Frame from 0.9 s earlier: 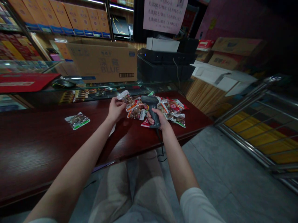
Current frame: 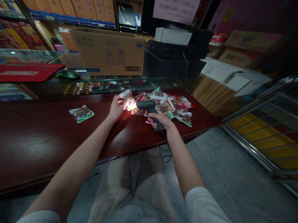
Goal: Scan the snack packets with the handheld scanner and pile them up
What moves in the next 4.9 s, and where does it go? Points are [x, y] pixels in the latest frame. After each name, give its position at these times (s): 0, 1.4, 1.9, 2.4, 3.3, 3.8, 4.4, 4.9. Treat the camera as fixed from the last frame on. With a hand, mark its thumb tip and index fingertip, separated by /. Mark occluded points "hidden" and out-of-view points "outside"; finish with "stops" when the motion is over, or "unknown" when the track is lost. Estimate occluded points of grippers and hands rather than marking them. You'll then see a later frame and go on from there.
black handheld barcode scanner: [151, 111] [162, 102] [157, 104] [156, 105] [156, 105] [165, 101] [166, 101] [161, 102]
orange-edged snack packet: [129, 100] [91, 106] stops
orange-edged snack packet: [139, 111] [144, 108] [133, 94] [135, 100] [124, 107] [98, 109] stops
red snack packet: hidden hidden hidden hidden hidden [142, 97] [142, 97] [130, 100]
left hand: [128, 103]/[124, 98] [146, 114]/[137, 102] [132, 101]/[127, 93] [135, 107]/[130, 99] [134, 112]/[129, 104] [125, 102]/[117, 95] [143, 105]/[136, 97] [128, 102]/[126, 101]
right hand: [148, 114]/[149, 115] [162, 104]/[156, 105] [156, 107]/[152, 107] [154, 109]/[152, 110] [154, 109]/[152, 110] [165, 103]/[158, 103] [165, 102]/[159, 102] [160, 105]/[156, 105]

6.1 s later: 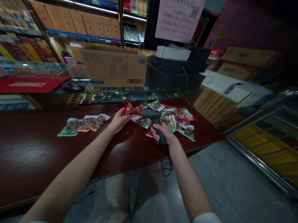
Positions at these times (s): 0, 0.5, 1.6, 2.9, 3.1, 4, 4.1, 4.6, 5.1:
red snack packet: [132, 111] [116, 114] [88, 126] stops
orange-edged snack packet: hidden [127, 114] [128, 115] [129, 110] [129, 111] [95, 114] stops
green-edged snack packet: [142, 121] [142, 121] [142, 121] [142, 121] [142, 121] [142, 121] [142, 121] [130, 113] [128, 111]
left hand: [131, 116]/[131, 109] [117, 109]/[115, 107] [129, 119]/[128, 112] [125, 114]/[126, 108] [125, 114]/[126, 107] [117, 115]/[112, 109] [128, 117]/[124, 110] [127, 116]/[128, 107] [124, 115]/[125, 106]

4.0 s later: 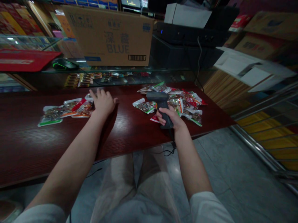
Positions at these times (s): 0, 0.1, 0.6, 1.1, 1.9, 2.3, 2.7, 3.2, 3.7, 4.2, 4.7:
black handheld barcode scanner: [162, 102] [162, 102] [161, 103] [161, 103] [168, 99] [171, 98] [171, 98] [170, 99] [161, 105] stops
green-edged snack packet: [144, 106] [144, 106] [133, 95] [130, 93] [118, 99] [101, 106] [104, 105] stops
orange-edged snack packet: [145, 90] [145, 90] [145, 90] [145, 90] [145, 90] [145, 90] [149, 88] [146, 89] [128, 94] [127, 97] [117, 97]
left hand: [118, 98]/[112, 91] [130, 100]/[125, 92] [130, 99]/[130, 89] [126, 98]/[126, 87] [122, 99]/[121, 95] [127, 98]/[123, 95] [147, 96]/[144, 86] [141, 89]/[141, 90] [122, 97]/[122, 97] [126, 106]/[127, 108] [116, 101]/[120, 102]
right hand: [159, 109]/[160, 109] [159, 109]/[159, 109] [158, 109]/[159, 109] [158, 109]/[161, 111] [166, 104]/[161, 103] [168, 101]/[164, 101] [170, 101]/[164, 100] [168, 102]/[164, 103] [160, 109]/[158, 109] [158, 111]/[158, 112] [160, 109]/[159, 110]

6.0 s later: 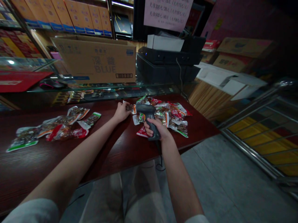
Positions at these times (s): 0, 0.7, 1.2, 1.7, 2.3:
black handheld barcode scanner: [149, 115] [139, 122] [139, 121] [156, 111] [168, 112]
orange-edged snack packet: [130, 108] [117, 114] [116, 116] [87, 114] [85, 113]
left hand: [131, 112]/[130, 105] [115, 120]/[116, 109] [114, 121]/[117, 110] [96, 115]/[97, 111] [140, 121]/[139, 113]
right hand: [147, 119]/[150, 124] [137, 128]/[135, 126] [137, 128]/[136, 127] [154, 115]/[150, 113] [165, 115]/[164, 114]

